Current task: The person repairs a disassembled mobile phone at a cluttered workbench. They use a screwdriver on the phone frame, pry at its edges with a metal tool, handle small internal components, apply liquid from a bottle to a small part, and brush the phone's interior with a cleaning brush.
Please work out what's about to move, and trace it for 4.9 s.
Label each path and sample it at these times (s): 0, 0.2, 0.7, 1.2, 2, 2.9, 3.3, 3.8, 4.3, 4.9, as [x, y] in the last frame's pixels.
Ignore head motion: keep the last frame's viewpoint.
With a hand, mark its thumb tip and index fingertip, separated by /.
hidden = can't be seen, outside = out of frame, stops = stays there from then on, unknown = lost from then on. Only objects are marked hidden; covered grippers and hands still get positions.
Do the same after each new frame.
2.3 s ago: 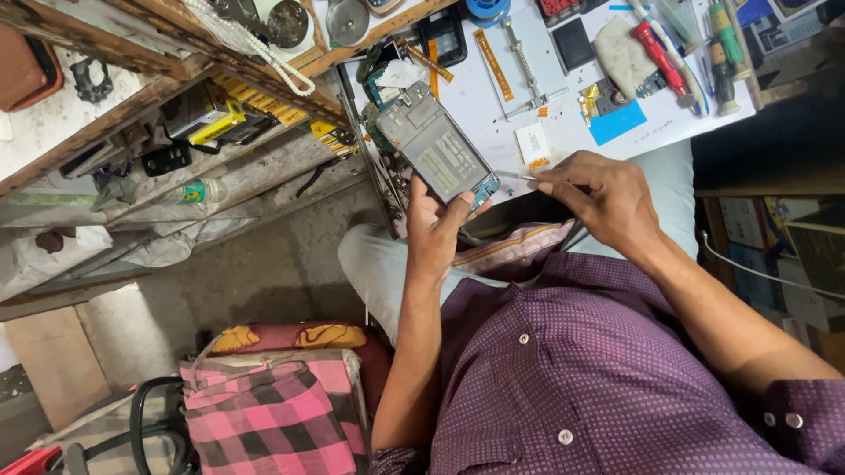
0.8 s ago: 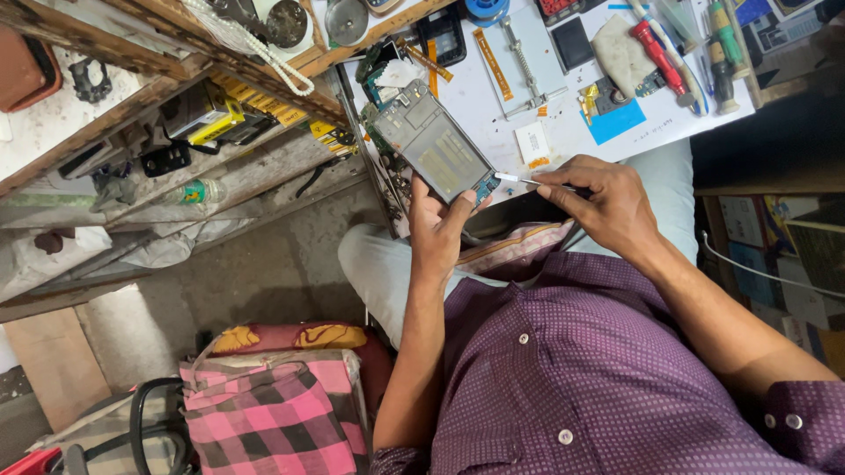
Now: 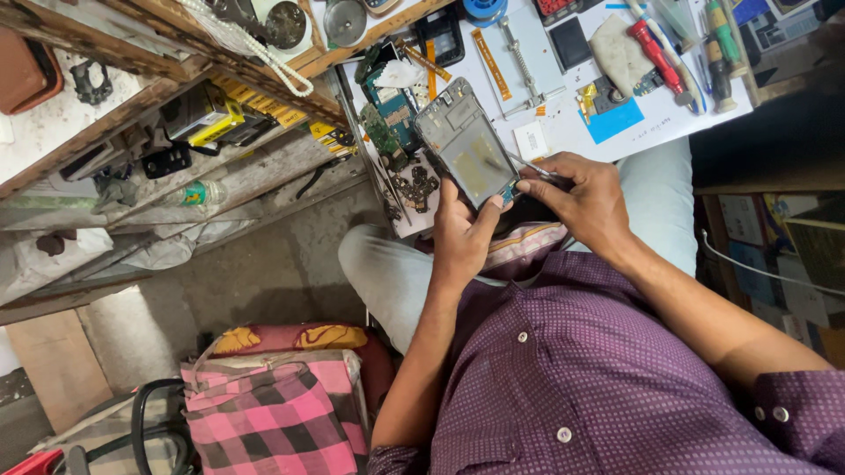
gray phone frame: [467, 145] [468, 146] [475, 152] [447, 148] [432, 142] [446, 130] [445, 132] [451, 137] [453, 137] [466, 136]
small blue circuit board: [508, 194] [509, 194] [516, 199] [496, 190] [483, 175] [498, 160] [496, 164] [500, 175] [502, 176] [510, 178]
thin metal pry tool: [548, 175] [548, 179] [555, 163] [575, 149] [598, 147] [545, 191] [591, 156] [612, 127] [613, 131] [613, 149]
left hand: [496, 197]/[475, 160] [497, 198]/[475, 161] [500, 202]/[480, 165] [480, 195]/[462, 165] [466, 181]/[446, 148] [480, 166]/[458, 136] [473, 167]/[457, 139] [477, 175]/[457, 139] [481, 175]/[462, 141] [493, 180]/[478, 150]
right hand: [526, 185]/[529, 170] [529, 182]/[529, 168] [542, 167]/[537, 167] [576, 153]/[560, 147] [626, 125]/[609, 129] [519, 206]/[518, 205] [558, 167]/[549, 167] [581, 132]/[567, 135] [576, 137]/[564, 139] [564, 151]/[561, 152]

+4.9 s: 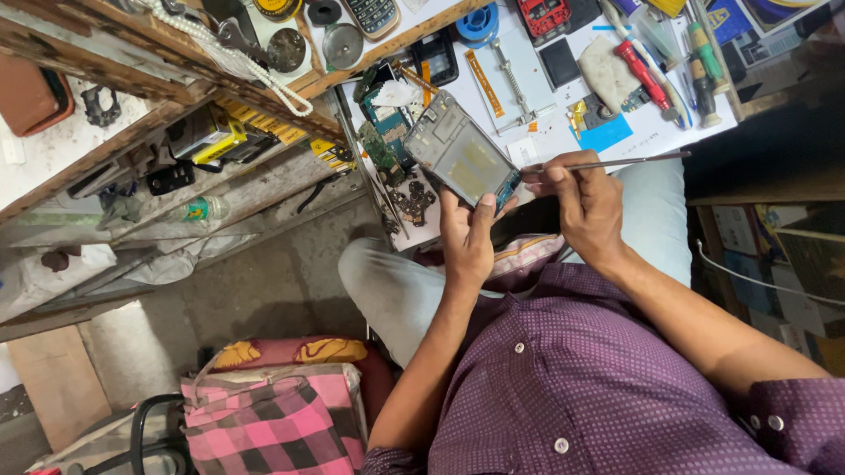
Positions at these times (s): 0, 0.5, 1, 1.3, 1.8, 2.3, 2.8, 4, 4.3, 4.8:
gray phone frame: [462, 152] [462, 150] [460, 149] [458, 148] [449, 145] [443, 151] [448, 149] [447, 147] [415, 141] [435, 164]
small blue circuit board: [506, 191] [507, 194] [504, 193] [503, 192] [500, 187] [492, 183] [496, 188] [585, 141] stops
thin metal pry tool: [605, 162] [592, 132] [585, 137] [582, 140] [584, 142] [586, 144] [548, 197] [638, 174] stops
left hand: [489, 194]/[474, 165] [486, 193]/[465, 155] [482, 190]/[471, 157] [480, 189]/[465, 155] [474, 186]/[456, 149] [468, 186]/[454, 153] [473, 189]/[459, 153] [458, 182]/[452, 153] [418, 177]/[409, 149] [430, 201]/[422, 169]
right hand: [557, 166]/[554, 166] [568, 146]/[559, 155] [565, 145]/[553, 157] [566, 145]/[554, 156] [566, 147]/[545, 159] [578, 145]/[559, 145] [522, 194]/[518, 172] [600, 151]/[598, 146] [599, 152]/[598, 148] [599, 151]/[597, 140]

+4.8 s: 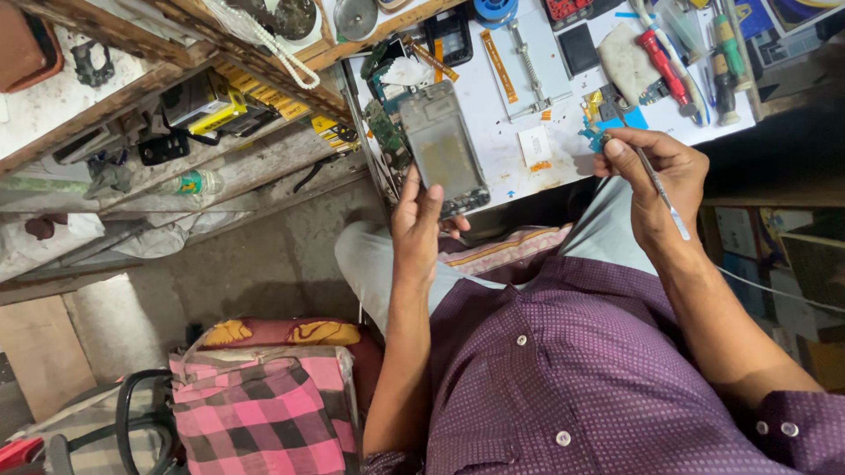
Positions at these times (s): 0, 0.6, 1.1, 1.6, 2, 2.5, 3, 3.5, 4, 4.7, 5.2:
gray phone frame: [442, 149] [479, 143] [481, 129] [482, 122] stops
small blue circuit board: [595, 137] [572, 135] [538, 158] [504, 174] [496, 179] [494, 178] [492, 178] [491, 179] [482, 181] [463, 188] [468, 175]
thin metal pry tool: [648, 169] [634, 166] [600, 178] [566, 185] [555, 184] [558, 184] [557, 184] [559, 186] [556, 190] [647, 98] [640, 87]
left hand: [435, 187]/[428, 153] [476, 177]/[467, 144] [488, 191]/[450, 145] [495, 188]/[482, 154] [486, 187]/[484, 167] [485, 186]/[482, 167] [483, 185]/[480, 166] [485, 185]/[480, 166] [476, 187]/[471, 169] [450, 187]/[455, 167] [455, 175]/[461, 153]
right hand: [611, 145]/[609, 133] [592, 145]/[588, 132] [561, 164]/[553, 150] [529, 173]/[519, 162] [521, 175]/[508, 167] [524, 172]/[509, 165] [522, 175]/[507, 169] [522, 177]/[506, 171] [525, 181]/[507, 172] [636, 113]/[651, 91] [632, 111]/[640, 90]

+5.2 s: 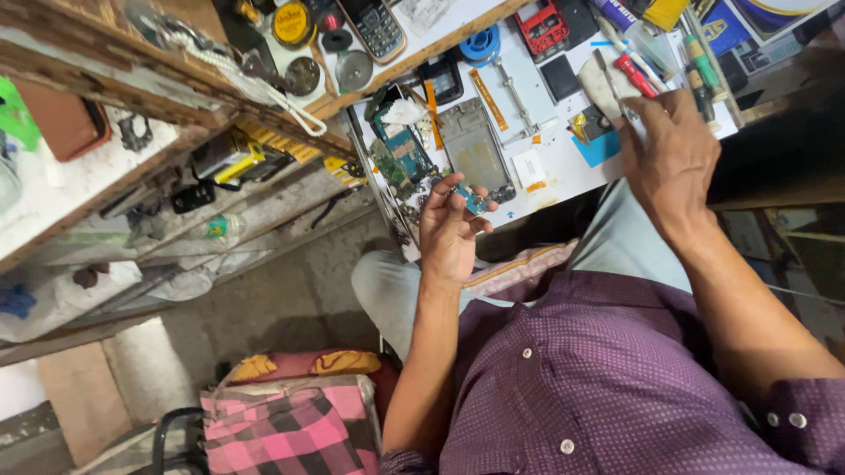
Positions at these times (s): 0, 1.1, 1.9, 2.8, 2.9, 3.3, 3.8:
small blue circuit board: [469, 199] [479, 182] [481, 188] [468, 192] stops
white and blue toothbrush: [642, 66] [642, 66] [642, 66] [642, 66] [642, 66] [651, 47] [650, 47]
right hand: [618, 127]/[622, 108] [501, 175]/[492, 166] [504, 181]/[507, 167] [643, 75]/[643, 67] [634, 72]/[641, 63] [630, 73]/[649, 53] [640, 70]/[649, 50]

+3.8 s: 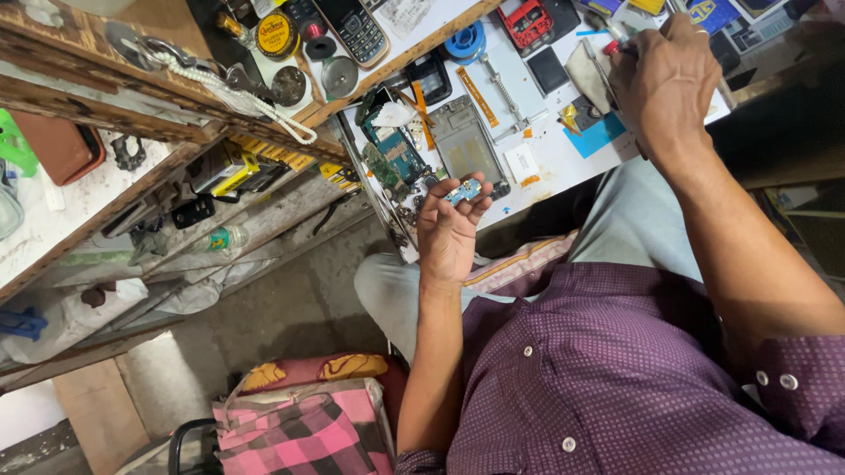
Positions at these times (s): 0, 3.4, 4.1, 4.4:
small blue circuit board: [463, 191] [470, 173] [470, 172] [482, 169]
white and blue toothbrush: [621, 38] outside [481, 185] [479, 185]
left hand: [444, 206]/[455, 185] [449, 187]/[459, 166] [455, 195]/[457, 178] [467, 197]/[467, 184]
right hand: [624, 57]/[633, 37] outside [493, 190]/[484, 167] [496, 188]/[489, 167]

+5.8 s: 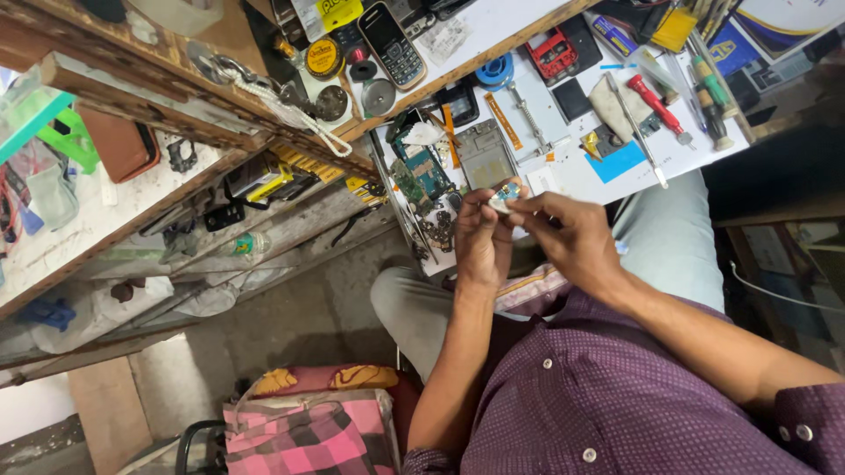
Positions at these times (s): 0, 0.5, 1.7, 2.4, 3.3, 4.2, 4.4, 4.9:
small blue circuit board: [507, 194] [494, 195] [506, 198] [503, 198] [505, 181] [508, 180] [507, 163] [515, 118]
white and blue toothbrush: [515, 211] [547, 182] [524, 203] [536, 194] [520, 192] [537, 180] [536, 166] [533, 142]
left hand: [488, 213]/[490, 194] [471, 203]/[484, 186] [487, 210]/[496, 195] [490, 207]/[498, 192] [485, 202]/[492, 181] [495, 196]/[504, 169] [495, 178]/[502, 153] [497, 146]/[501, 121]
right hand: [525, 213]/[522, 200] [554, 194]/[546, 176] [548, 208]/[533, 193] [546, 203]/[536, 188] [534, 204]/[523, 184] [546, 194]/[536, 172] [547, 181]/[534, 159] [541, 156]/[537, 136]

